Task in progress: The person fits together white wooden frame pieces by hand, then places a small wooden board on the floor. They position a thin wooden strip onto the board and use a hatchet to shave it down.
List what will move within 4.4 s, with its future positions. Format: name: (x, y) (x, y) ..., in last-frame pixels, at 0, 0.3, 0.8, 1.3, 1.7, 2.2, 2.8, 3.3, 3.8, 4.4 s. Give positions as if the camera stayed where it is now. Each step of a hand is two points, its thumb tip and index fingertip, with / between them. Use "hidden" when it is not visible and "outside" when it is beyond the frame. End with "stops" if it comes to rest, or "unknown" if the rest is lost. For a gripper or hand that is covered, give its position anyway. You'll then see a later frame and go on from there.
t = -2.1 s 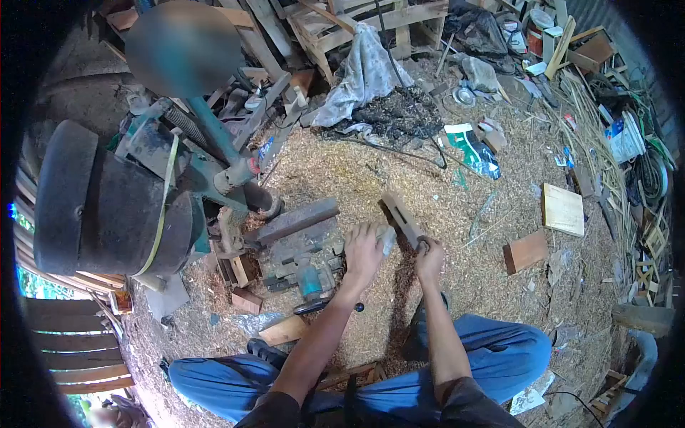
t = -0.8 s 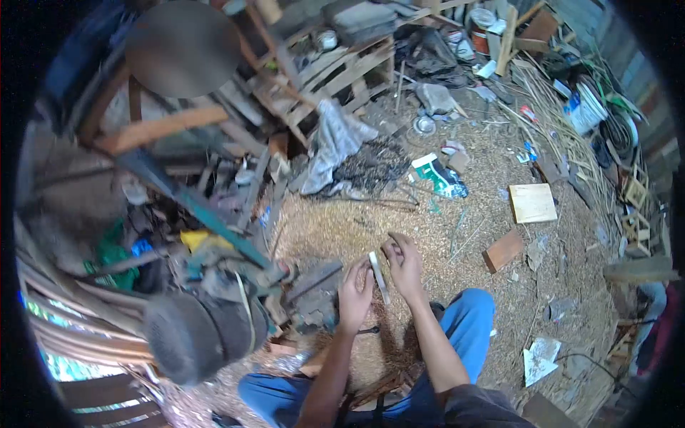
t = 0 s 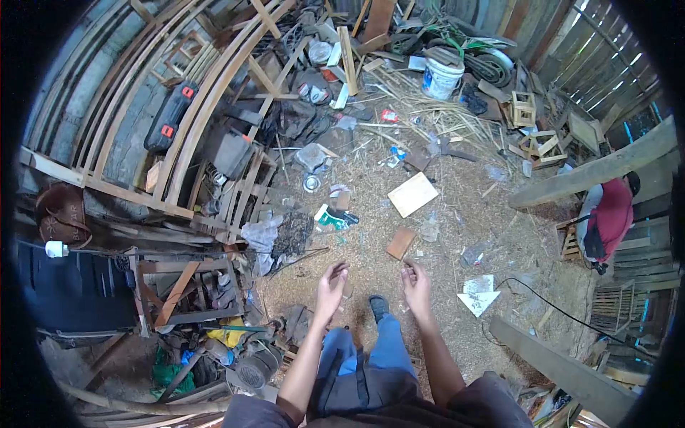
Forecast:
left hand: (345, 270)/(344, 262) (350, 240)/(348, 231) (359, 163)/(360, 159) (406, 121)/(403, 120) (453, 76)/(447, 76) (415, 71)/(411, 67) (353, 61)/(353, 62) (378, 41)/(378, 43) (378, 34)/(378, 35) (374, 62)/(373, 62)
right hand: (404, 272)/(405, 263) (409, 246)/(413, 239) (400, 185)/(406, 173) (447, 131)/(449, 122) (479, 102)/(478, 100) (448, 69)/(447, 66) (387, 56)/(392, 55) (400, 55)/(401, 54) (402, 39)/(404, 40) (387, 67)/(389, 67)

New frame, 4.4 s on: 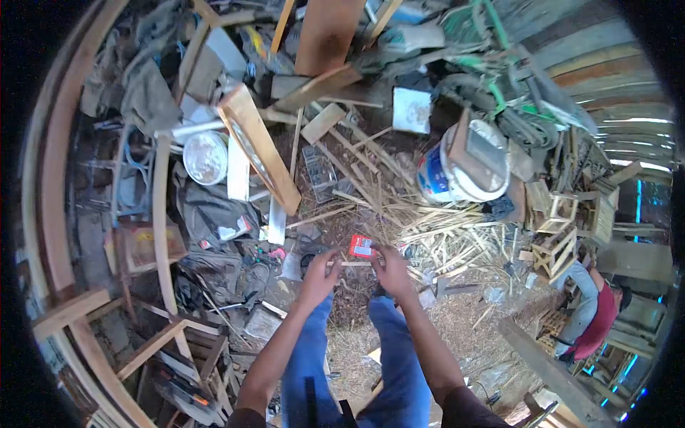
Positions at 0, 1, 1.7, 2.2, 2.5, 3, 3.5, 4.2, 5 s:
white zigzag wooden frame with brown backing board: (258, 152) (258, 152) (258, 152) (258, 152) (255, 158) (256, 153) (295, 155) (357, 185) (356, 194)
left hand: (340, 264)/(338, 251) (363, 199)/(364, 186) (356, 203)/(359, 189) (360, 203)/(362, 188) (295, 188)/(276, 177) (274, 184)/(263, 175) (338, 223)/(337, 206) (350, 215)/(346, 203) (349, 224)/(345, 209)
right hand: (372, 258)/(375, 246) (385, 197)/(386, 184) (382, 219)/(380, 208) (394, 217)/(394, 205) (354, 221)/(354, 208) (348, 207)/(347, 194) (331, 190)/(336, 168) (365, 192)/(375, 173) (377, 205)/(379, 190)

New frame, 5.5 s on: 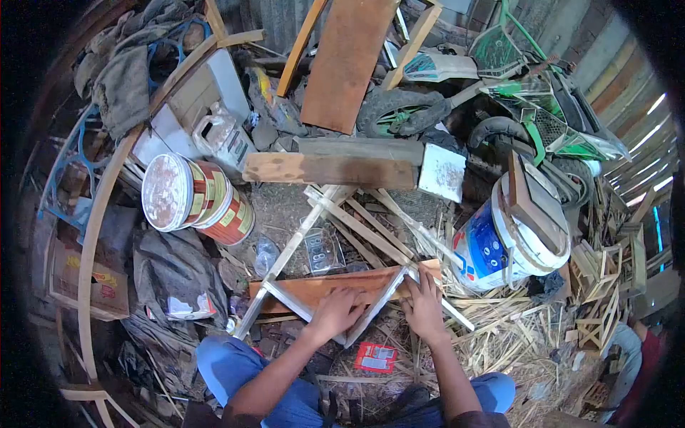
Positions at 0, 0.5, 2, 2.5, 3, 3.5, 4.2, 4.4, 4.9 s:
white zigzag wooden frame with brown backing board: (353, 294) (349, 291) (349, 314) stops
rough wooden plank: (329, 170) (329, 170) (353, 194) (353, 195) (353, 195) (353, 195) (360, 185) stops
narrow wooden slat: (293, 243) (293, 243) (293, 243) (293, 243) (314, 238) (327, 236) (332, 238) (336, 241) (356, 242)
narrow wooden slat: (361, 228) (361, 228) (353, 240) (355, 241) (355, 239) (360, 241) (359, 249) (366, 248) (380, 245)
left hand: (363, 309)/(359, 291) (343, 285)/(343, 270) (332, 281)/(332, 266) (322, 284)/(321, 269) (303, 279)/(301, 255) (294, 275)/(297, 260) (301, 269)/(299, 257) (304, 271)/(303, 259) (322, 262)/(320, 238)
right hand: (404, 303)/(409, 277) (391, 275)/(400, 256) (399, 290)/(398, 276) (391, 290)/(398, 285) (397, 282)/(396, 268) (395, 281)/(394, 274) (396, 296)/(400, 271) (403, 296)/(408, 270) (413, 295)/(418, 268)

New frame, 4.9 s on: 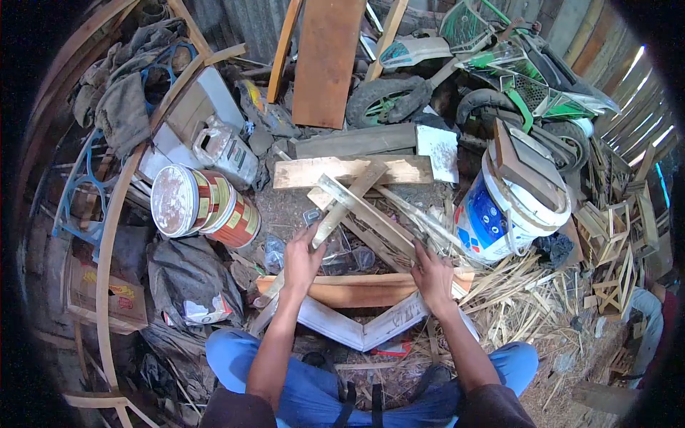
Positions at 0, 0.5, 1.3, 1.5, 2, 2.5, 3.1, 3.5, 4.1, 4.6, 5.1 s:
white zigzag wooden frame with brown backing board: (364, 296) (364, 296) (364, 296) (364, 296) (364, 296) (364, 296) (364, 296) (364, 296) (358, 297) (351, 293) (341, 304)
narrow wooden slat: (342, 209) (340, 215) (340, 211) (338, 212) (330, 215) (321, 242) stops
narrow wooden slat: (370, 215) (369, 216) (370, 211) (374, 214) (378, 221) (371, 229) (364, 232) (376, 221) (382, 236) stops
left hand: (323, 245)/(318, 223) (323, 245)/(315, 225) (324, 239)/(319, 219) (323, 238)/(316, 221) (332, 235)/(323, 214) (401, 263)/(415, 244) (406, 276)/(416, 259) (356, 348)/(351, 329) (351, 356)/(347, 335) (338, 357)/(335, 338) (351, 355)/(343, 327)
right hand: (417, 268)/(417, 241) (413, 266)/(414, 239) (408, 257)/(412, 234) (420, 259)/(421, 235) (433, 266)/(434, 262) (432, 272)/(434, 271) (427, 271)/(425, 265) (408, 270)/(420, 244) (375, 342)/(369, 328) (374, 339)/(364, 334) (374, 348)/(362, 342)

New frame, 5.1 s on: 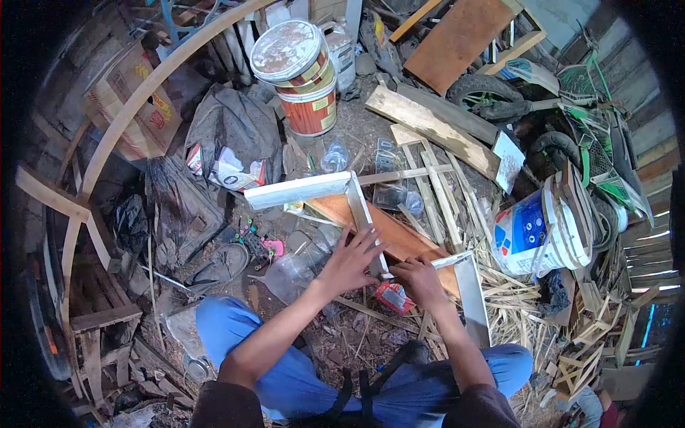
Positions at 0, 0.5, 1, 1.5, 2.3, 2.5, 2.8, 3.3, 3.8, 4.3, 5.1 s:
white zigzag wooden frame with brown backing board: (380, 230) (390, 231) (388, 230) (390, 232) (391, 233) (392, 233) (391, 233) (392, 232) (399, 239) stops
left hand: (374, 278)/(386, 244) (373, 272)/(388, 253) (375, 274)/(382, 254) (370, 277)/(385, 261) (377, 271)/(383, 259) (379, 270)/(384, 261) (377, 268)/(379, 260) (390, 274)/(396, 260) (399, 302)/(408, 292) (386, 320)/(392, 307) (380, 319)/(384, 314)
right hand: (398, 282)/(390, 271) (402, 269)/(393, 257) (395, 277)/(385, 263) (394, 277)/(391, 264) (395, 282)/(386, 262) (385, 281)/(385, 266) (382, 277)/(388, 266) (413, 288)/(430, 268) (407, 324)/(422, 315) (410, 335)/(417, 326) (415, 345)/(418, 338)

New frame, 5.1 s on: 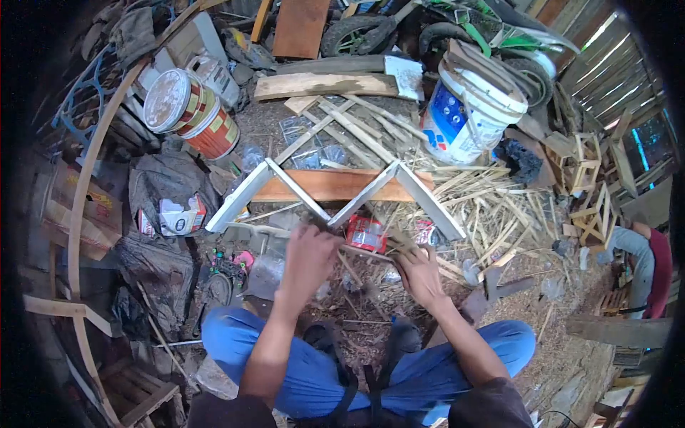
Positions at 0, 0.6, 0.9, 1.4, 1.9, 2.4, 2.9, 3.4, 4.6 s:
long thin wooden strip: (351, 248) (360, 233) (363, 230) (370, 237) (367, 236) (361, 213) (338, 214) (356, 231) (359, 240)
left hand: (340, 256)/(343, 250) (346, 243)/(347, 229) (350, 237)/(351, 226) (369, 247)/(373, 234) (361, 248)/(367, 232) (324, 233)/(333, 217) (343, 231)/(351, 212) (355, 240)/(357, 230) (366, 247)/(360, 233)
right hand: (398, 267)/(397, 259) (414, 245)/(413, 232) (408, 244)/(413, 227) (395, 249)/(399, 235) (401, 237)/(403, 230) (437, 221)/(444, 213) (422, 229)/(426, 223) (419, 238)/(424, 235) (402, 246)/(400, 223)

